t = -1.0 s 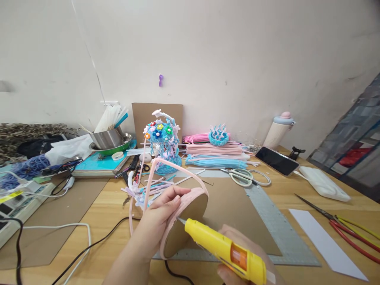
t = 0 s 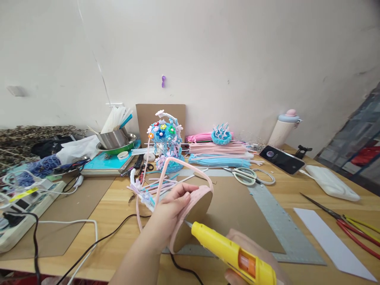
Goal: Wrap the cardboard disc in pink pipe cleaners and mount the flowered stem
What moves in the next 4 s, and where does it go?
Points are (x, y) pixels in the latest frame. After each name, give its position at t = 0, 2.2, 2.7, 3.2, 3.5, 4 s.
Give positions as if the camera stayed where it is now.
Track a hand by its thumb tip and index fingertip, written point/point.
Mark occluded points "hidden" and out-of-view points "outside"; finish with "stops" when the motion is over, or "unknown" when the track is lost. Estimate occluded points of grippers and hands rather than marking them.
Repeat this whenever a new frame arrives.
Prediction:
yellow hot glue gun: (235, 256) (225, 274) (242, 247) (255, 226) (251, 205) (250, 204)
left hand: (196, 193)/(197, 191) (196, 192)/(198, 189) (197, 191)/(197, 189) (194, 191)/(195, 191) (191, 193)/(192, 191) (187, 198)/(191, 194)
right hand: (223, 265)/(234, 273) outside unknown

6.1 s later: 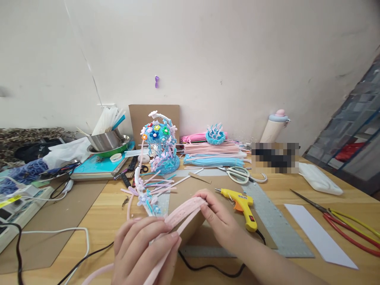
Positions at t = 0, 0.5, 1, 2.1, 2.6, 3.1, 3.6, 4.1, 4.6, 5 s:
left hand: (165, 237)/(176, 242) (173, 224)/(177, 236) (173, 223)/(177, 237) (167, 235)/(172, 247) (164, 238)/(167, 259) (165, 234)/(167, 253) (166, 231)/(169, 249) (168, 226)/(169, 250) (171, 230)/(170, 254) (174, 231)/(172, 256)
right hand: (201, 202)/(193, 201) (202, 203)/(194, 199) (194, 212)/(184, 205) (198, 206)/(191, 204) (203, 203)/(197, 201) (204, 204)/(198, 202) (205, 203)/(200, 202) (206, 204)/(200, 203) (196, 224)/(187, 210) (193, 219)/(187, 215)

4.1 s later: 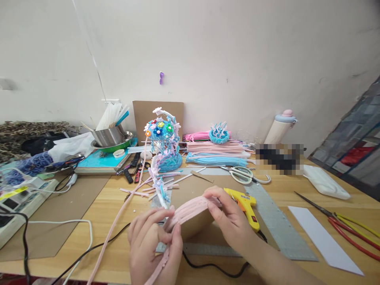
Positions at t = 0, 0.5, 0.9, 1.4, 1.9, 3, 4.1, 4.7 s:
pink-wrapped cardboard disc with flowered stem: (191, 219) (193, 224) (192, 223) (193, 223) (196, 218) (193, 221) (194, 222) (187, 230)
left hand: (171, 223)/(171, 246) (174, 226)/(173, 250) (177, 227)/(175, 252) (176, 227)/(175, 251) (172, 226)/(173, 250) (174, 230)/(174, 253) (175, 234)/(173, 254) (176, 234)/(174, 253)
right hand: (209, 202)/(204, 201) (199, 222)/(190, 208) (196, 216)/(190, 212) (203, 216)/(194, 207) unknown

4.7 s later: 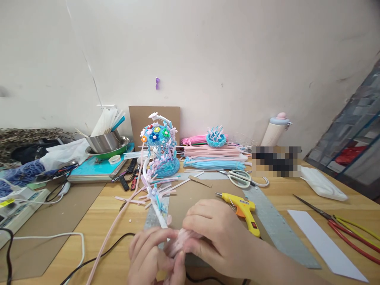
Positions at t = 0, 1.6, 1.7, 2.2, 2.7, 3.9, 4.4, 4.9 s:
pink-wrapped cardboard disc with flowered stem: (185, 243) (191, 229) (190, 229) (188, 227) (189, 227) (188, 237) stops
right hand: (184, 246)/(185, 239) (207, 216)/(201, 208) (210, 214)/(201, 206) (218, 209)/(207, 202) (217, 208)/(204, 202) (189, 229)/(201, 232) (183, 258)/(179, 234) (184, 246)/(186, 240)

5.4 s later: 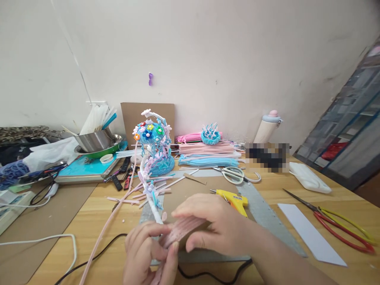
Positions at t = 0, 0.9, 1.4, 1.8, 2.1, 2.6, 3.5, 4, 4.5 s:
pink-wrapped cardboard disc with flowered stem: (186, 232) (185, 227) (184, 225) (183, 226) (184, 226) (185, 228) (187, 230) (182, 235) (188, 243)
right hand: (182, 249)/(172, 223) (199, 209)/(190, 206) (211, 206)/(201, 199) (211, 207)/(202, 199) (214, 204)/(203, 195) (191, 200)/(192, 207) (191, 239)/(177, 203) (182, 234)/(181, 230) (211, 232)/(196, 221)

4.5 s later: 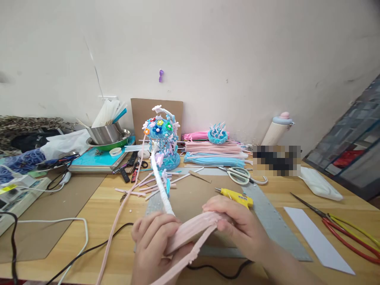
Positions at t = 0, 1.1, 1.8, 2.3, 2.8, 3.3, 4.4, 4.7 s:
pink-wrapped cardboard disc with flowered stem: (195, 233) (206, 232) (205, 235) (203, 234) (203, 233) (202, 235) (199, 228) (198, 227)
left hand: (187, 235)/(181, 233) (207, 254)/(214, 262) unknown
right hand: (218, 224)/(204, 213) (218, 234)/(205, 217) (221, 232)/(207, 222) (218, 227)/(208, 221) (219, 226)/(206, 215) (204, 230)/(197, 227) (198, 226)/(199, 229) (199, 222)/(198, 224)

